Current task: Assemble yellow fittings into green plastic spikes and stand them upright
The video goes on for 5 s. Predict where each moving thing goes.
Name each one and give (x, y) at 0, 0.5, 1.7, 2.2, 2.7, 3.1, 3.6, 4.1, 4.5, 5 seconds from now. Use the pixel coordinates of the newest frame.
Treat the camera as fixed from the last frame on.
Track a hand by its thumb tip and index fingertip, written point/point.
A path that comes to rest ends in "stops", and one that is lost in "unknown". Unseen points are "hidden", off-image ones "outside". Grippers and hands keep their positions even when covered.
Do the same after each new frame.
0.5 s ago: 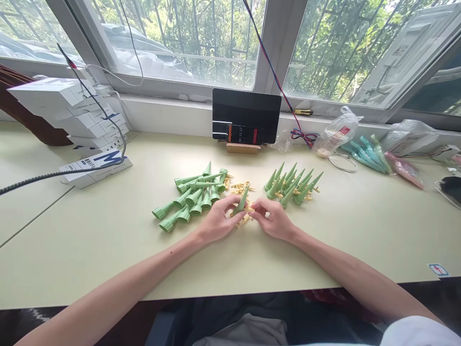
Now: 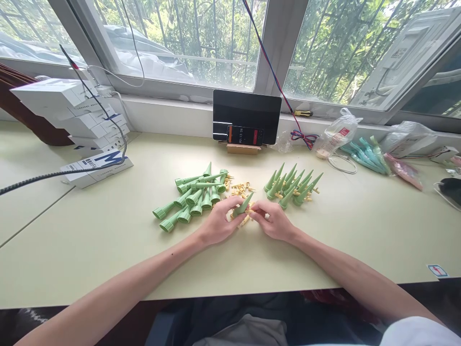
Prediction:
green plastic spike: (243, 206) (245, 205) (244, 204) (244, 204) (244, 204) (244, 196) (245, 195) (245, 196) (242, 196) (248, 208)
left hand: (247, 214)/(251, 212) (248, 215)/(252, 212) (250, 213)/(252, 210) (249, 214)/(252, 211) (249, 214)/(252, 211) (249, 208)/(252, 201) (248, 204)/(252, 197) (248, 205)/(254, 198) (247, 204)/(252, 197) (248, 215)/(250, 209)
right hand: (251, 213)/(254, 218) (253, 211)/(258, 222) (252, 210)/(253, 216) (253, 211)/(253, 217) (253, 211)/(253, 218) (253, 207)/(256, 215) (249, 218)/(248, 209) (249, 218)/(246, 208) (251, 214)/(246, 204) (254, 207)/(251, 203)

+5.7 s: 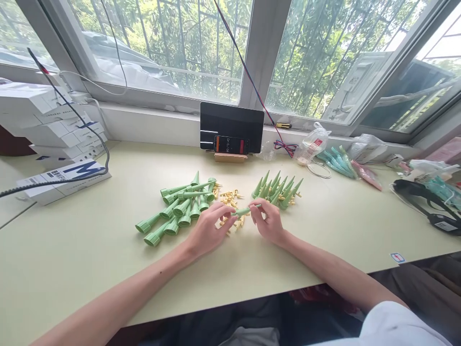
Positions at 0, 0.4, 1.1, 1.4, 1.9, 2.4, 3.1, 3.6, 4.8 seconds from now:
green plastic spike: (244, 210) (262, 204) (283, 207) stops
green plastic spike: (192, 194) (192, 194) (192, 194) (192, 194) (192, 194) (192, 194) (193, 196) (196, 180) (233, 206)
left hand: (235, 217)/(236, 216) (243, 235)/(245, 223) (239, 224)/(241, 226) (239, 225)/(240, 228) (239, 225)/(238, 230) (243, 234)/(237, 242) (241, 232)/(238, 240) (242, 226)/(235, 241) (225, 199)/(231, 208)
right hand: (253, 207)/(249, 210) (270, 193)/(271, 199) (286, 197)/(288, 204) (287, 196)/(287, 202) (286, 196)/(286, 200) (217, 196)/(219, 199) (208, 190)/(211, 197) (220, 173)/(223, 184) (253, 193)/(256, 209)

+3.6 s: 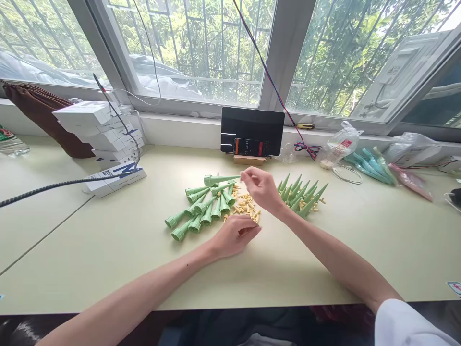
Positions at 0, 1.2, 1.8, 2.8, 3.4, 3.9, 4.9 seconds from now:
green plastic spike: (218, 180) (252, 207) (251, 207) (250, 208) (243, 194) (243, 195) (246, 198)
left hand: (261, 228)/(253, 242) (245, 200)/(250, 208) (244, 201)/(249, 206) (242, 200)/(249, 207) (242, 197)/(241, 195) (243, 199)/(242, 197) (245, 202)/(245, 200)
right hand: (241, 174)/(243, 184) (272, 195)/(275, 211) (274, 198)/(272, 210) (268, 196)/(267, 210) (258, 210)/(256, 213) (260, 222)/(260, 217) (257, 221)/(260, 214)

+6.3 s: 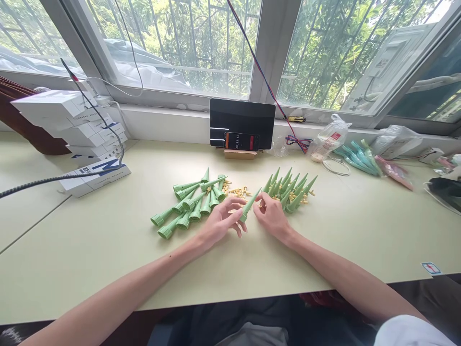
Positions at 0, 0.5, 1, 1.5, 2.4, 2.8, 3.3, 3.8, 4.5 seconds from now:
green plastic spike: (249, 206) (249, 206) (238, 195) (240, 195) (241, 196) (242, 196) stops
left hand: (245, 210)/(248, 205) (247, 212)/(249, 206) (239, 200)/(240, 195) (241, 204)/(243, 198) (244, 208)/(244, 201) (245, 209)/(244, 203) (245, 210)/(244, 201) stops

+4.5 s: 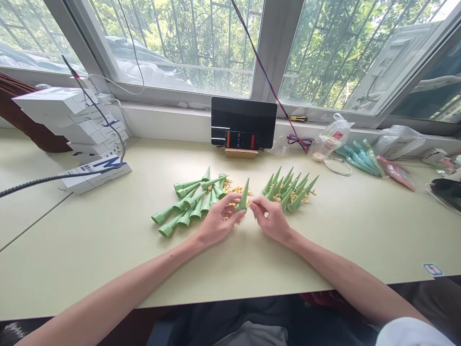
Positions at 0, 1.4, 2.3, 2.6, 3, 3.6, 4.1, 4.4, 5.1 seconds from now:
right hand: (252, 205)/(251, 211) (251, 208)/(250, 205) (257, 201)/(258, 219) (253, 204)/(251, 200) (252, 204)/(253, 213) (252, 206)/(250, 203) (251, 209)/(251, 210) stops

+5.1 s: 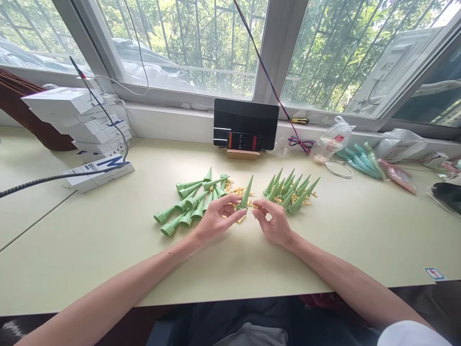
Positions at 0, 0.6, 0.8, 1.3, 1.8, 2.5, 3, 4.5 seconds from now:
green plastic spike: (246, 196) (248, 202) (252, 209) (247, 197) (245, 196) (246, 195) (245, 196) (243, 196)
small yellow fitting: (254, 206) (253, 212) (254, 215) (252, 204) stops
left hand: (246, 212)/(246, 202) (247, 218)/(247, 208) (248, 221)/(253, 212) (248, 211)/(246, 202) stops
right hand: (254, 210)/(252, 209) (256, 205)/(260, 222) (256, 206)/(258, 222) (255, 203)/(253, 207) (252, 206)/(251, 208) (250, 210)/(250, 207) (251, 210)/(253, 213) (251, 207)/(250, 204)

